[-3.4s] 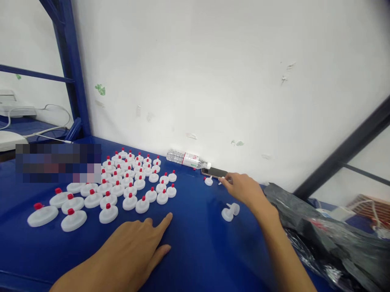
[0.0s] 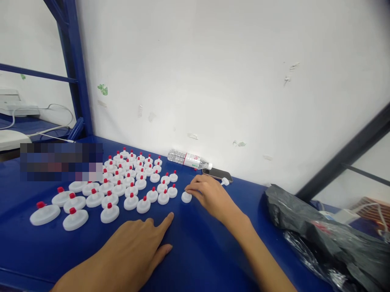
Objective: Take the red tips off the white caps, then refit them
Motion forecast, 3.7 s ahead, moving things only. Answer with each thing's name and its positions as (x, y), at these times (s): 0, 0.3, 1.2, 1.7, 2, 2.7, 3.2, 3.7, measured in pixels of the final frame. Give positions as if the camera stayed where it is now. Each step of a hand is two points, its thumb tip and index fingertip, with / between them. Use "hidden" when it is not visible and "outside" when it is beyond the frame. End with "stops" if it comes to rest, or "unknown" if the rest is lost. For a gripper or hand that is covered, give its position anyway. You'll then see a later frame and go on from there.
white plastic cap: (186, 197) (187, 194) (181, 187) stops
right hand: (188, 190)/(185, 192) (188, 187)/(184, 188) (210, 175)/(210, 181) (213, 178)/(209, 176) (212, 181)/(206, 178) (217, 175)/(210, 171) (221, 178)/(215, 172) (216, 181)/(210, 176)

